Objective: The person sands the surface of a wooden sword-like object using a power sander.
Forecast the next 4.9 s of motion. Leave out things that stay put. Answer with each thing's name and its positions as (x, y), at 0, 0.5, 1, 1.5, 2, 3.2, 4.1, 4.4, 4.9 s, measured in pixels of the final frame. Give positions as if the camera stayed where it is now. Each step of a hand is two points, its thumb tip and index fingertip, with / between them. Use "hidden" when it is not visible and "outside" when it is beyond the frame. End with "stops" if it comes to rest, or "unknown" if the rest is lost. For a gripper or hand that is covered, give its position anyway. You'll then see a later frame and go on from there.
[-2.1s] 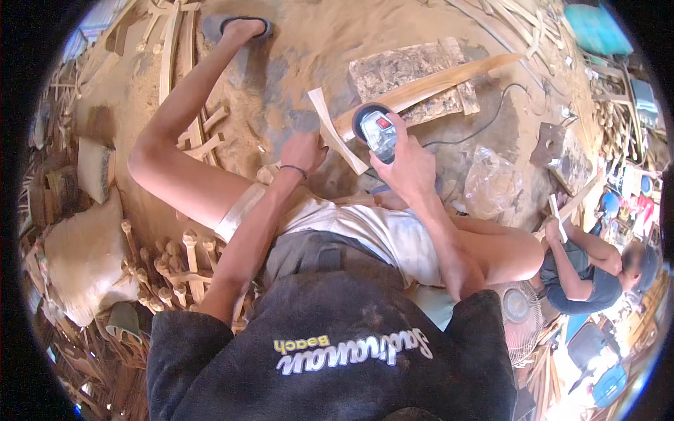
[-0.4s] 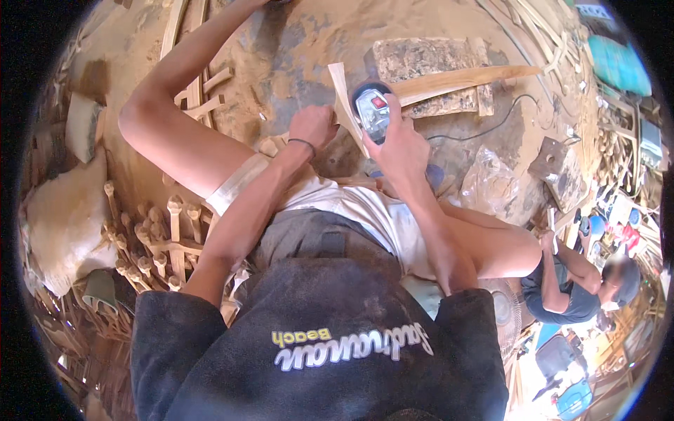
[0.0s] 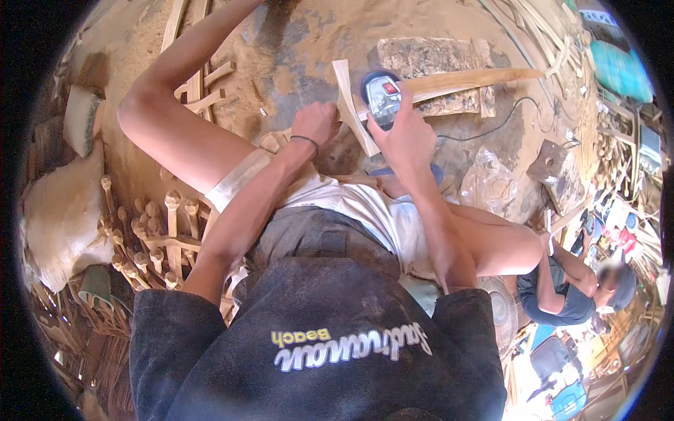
wooden sword: (427, 86) (422, 88) (417, 85) (408, 92) (392, 90) (398, 91) (371, 81) stops
blue angle grinder sander: (385, 104) (378, 114) (378, 109) (472, 104) (430, 115) (472, 109) (410, 105) (464, 105) (491, 104)
left hand: (335, 122)/(329, 118) (334, 121)/(327, 118) (329, 120)/(322, 115) (328, 121)/(322, 114) (322, 126)/(313, 117) (306, 129)/(298, 123) (284, 110)/(275, 107) (278, 116)/(275, 111) (284, 105)/(277, 103)
right hand: (370, 119)/(400, 88) (369, 127)/(399, 96) (372, 123)/(403, 97) (452, 106)/(483, 102) (417, 127)/(449, 117) (462, 116)/(489, 117) (406, 120)/(436, 105) (451, 112)/(480, 115) (474, 104)/(500, 111)

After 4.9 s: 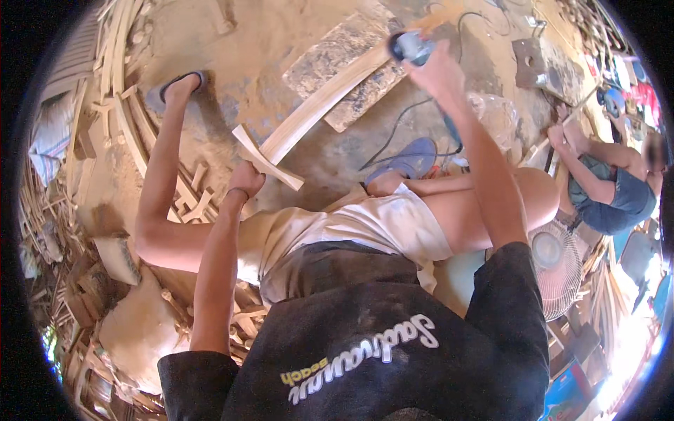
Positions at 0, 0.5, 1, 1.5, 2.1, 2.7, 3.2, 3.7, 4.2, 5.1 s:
wooden sword: (321, 102) (316, 108) (321, 101) (298, 112) (301, 107) (300, 112) (296, 117) (304, 105) (332, 98) (335, 77)
blue angle grinder sander: (419, 53) (363, 79) (440, 46) (334, 107) (434, 41) (360, 83) (446, 52) (453, 50) (474, 77) (290, 129)
left hand: (262, 170)/(257, 171) (255, 174)/(251, 174) (256, 174)/(252, 175) (235, 185)/(228, 184) (231, 189)/(225, 188) (223, 195)/(221, 189) (222, 199)/(218, 190) (219, 197)/(217, 189) (270, 167)/(263, 169) (273, 140)/(267, 130)
right hand: (402, 65)/(434, 52) (359, 96)/(384, 70) (421, 48)/(455, 41) (343, 122)/(363, 92) (418, 49)/(454, 39) (366, 99)/(390, 70) (433, 54)/(467, 47) (445, 50)/(479, 49) (460, 44)/(465, 46) (296, 155)/(293, 110)

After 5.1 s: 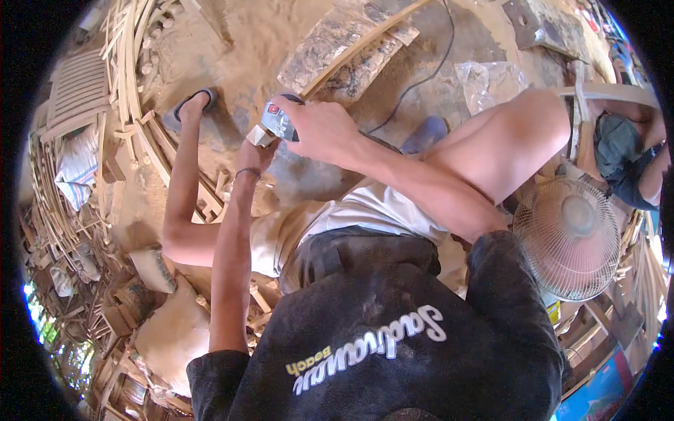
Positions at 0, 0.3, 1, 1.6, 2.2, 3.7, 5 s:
wooden sword: (329, 71) (329, 72) (328, 78) (325, 88) (332, 79) (313, 102) (305, 115)
blue angle grinder sander: (282, 120) (279, 122) (286, 125) (365, 58) (300, 118) (398, 49) (463, 44)
left hand: (279, 138)/(273, 130) (278, 140)/(269, 130) (284, 141)/(274, 133) (285, 146)/(279, 140) (284, 145)/(278, 141) (241, 183)/(238, 173) (228, 197)/(226, 187)
right hand: (291, 143)/(281, 102) (289, 147)/(279, 106) (295, 145)/(286, 106) (362, 75)/(367, 39) (310, 135)/(303, 99) (391, 63)/(415, 40) (441, 39)/(468, 27)

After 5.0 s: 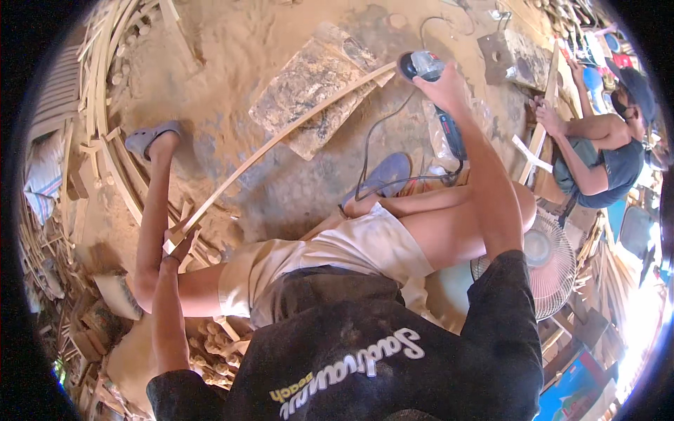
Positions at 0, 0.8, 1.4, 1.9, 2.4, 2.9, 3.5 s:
wooden sword: (269, 145) (263, 148) (270, 145) (265, 148) (287, 133) (295, 138) (305, 100)
blue angle grinder sander: (434, 84) (422, 90) (444, 102) (436, 98) (459, 93) (433, 109) (264, 156)
left hand: (193, 230)/(190, 220) (192, 233)/(188, 223) (193, 229)/(193, 220) (196, 230)/(193, 221) (209, 232)/(194, 209) (246, 204)/(234, 207) (251, 171)/(239, 164)
right hand: (412, 79)/(441, 66) (402, 82)/(429, 69) (416, 77)/(431, 81) (412, 74)/(427, 85) (451, 49)/(454, 61) (411, 73)/(435, 55) (275, 183)/(270, 136)

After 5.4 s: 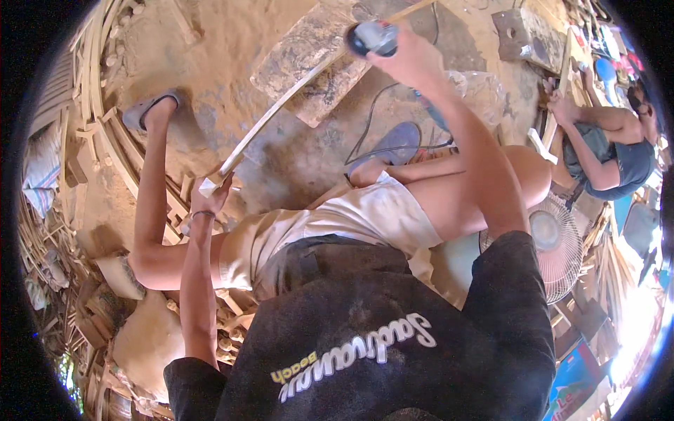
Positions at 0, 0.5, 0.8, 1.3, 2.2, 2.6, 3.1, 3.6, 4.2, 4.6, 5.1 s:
wooden sword: (290, 94) (283, 100) (282, 96) (266, 110) (256, 113) (256, 117) (262, 112) (266, 111) (269, 111) (260, 118) (262, 110)
blue angle grinder sander: (379, 40) (321, 89) (393, 41) (301, 98) (346, 63) (397, 37) (430, 50) (443, 55) (452, 60) (409, 39) (338, 70)
left hand: (230, 176)/(225, 164) (226, 174)/(220, 164) (224, 175)/(218, 164) (207, 192)/(198, 178) (195, 199)/(192, 188) stops
right hand: (371, 57)/(394, 32) (326, 105)/(343, 69) (383, 56)/(415, 35) (315, 115)/(333, 80) (349, 83)/(375, 54) (389, 53)/(421, 35) (412, 39)/(444, 29) (420, 36)/(450, 29) (428, 36)/(449, 35) (398, 50)/(430, 35) (339, 90)/(364, 62)

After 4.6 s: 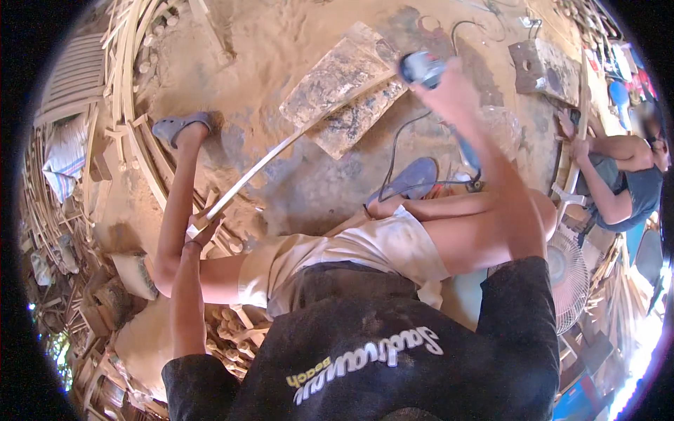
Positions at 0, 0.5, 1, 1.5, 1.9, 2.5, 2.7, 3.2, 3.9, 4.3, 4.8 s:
wooden sword: (286, 143) (289, 135) (295, 135) (302, 131) (294, 137) (291, 135) (292, 136) (299, 130) (310, 130) (329, 117) (347, 127)
blue angle grinder sander: (430, 76) (362, 106) (469, 84) (488, 99) (475, 98) (439, 80) (459, 89) (475, 100) (476, 108) (471, 130) (473, 142)
left hand: (221, 218)/(218, 209) (220, 216)/(216, 208) (222, 212)/(219, 204) (223, 214)/(220, 206) (222, 215)/(216, 203) (216, 214)/(207, 196) (214, 211)/(204, 191) (215, 215)/(204, 190) (225, 231)/(215, 200) (292, 174)/(277, 156) (301, 171)/(294, 164)
right hand: (419, 87)/(450, 72) (362, 126)/(387, 99) (447, 63)/(466, 57) (451, 67)/(469, 69) (449, 67)/(464, 80) (425, 79)/(456, 65) (437, 74)/(468, 63) (448, 68)/(462, 81) (475, 68)/(474, 82) (494, 91)/(477, 101) (488, 101)/(474, 113)

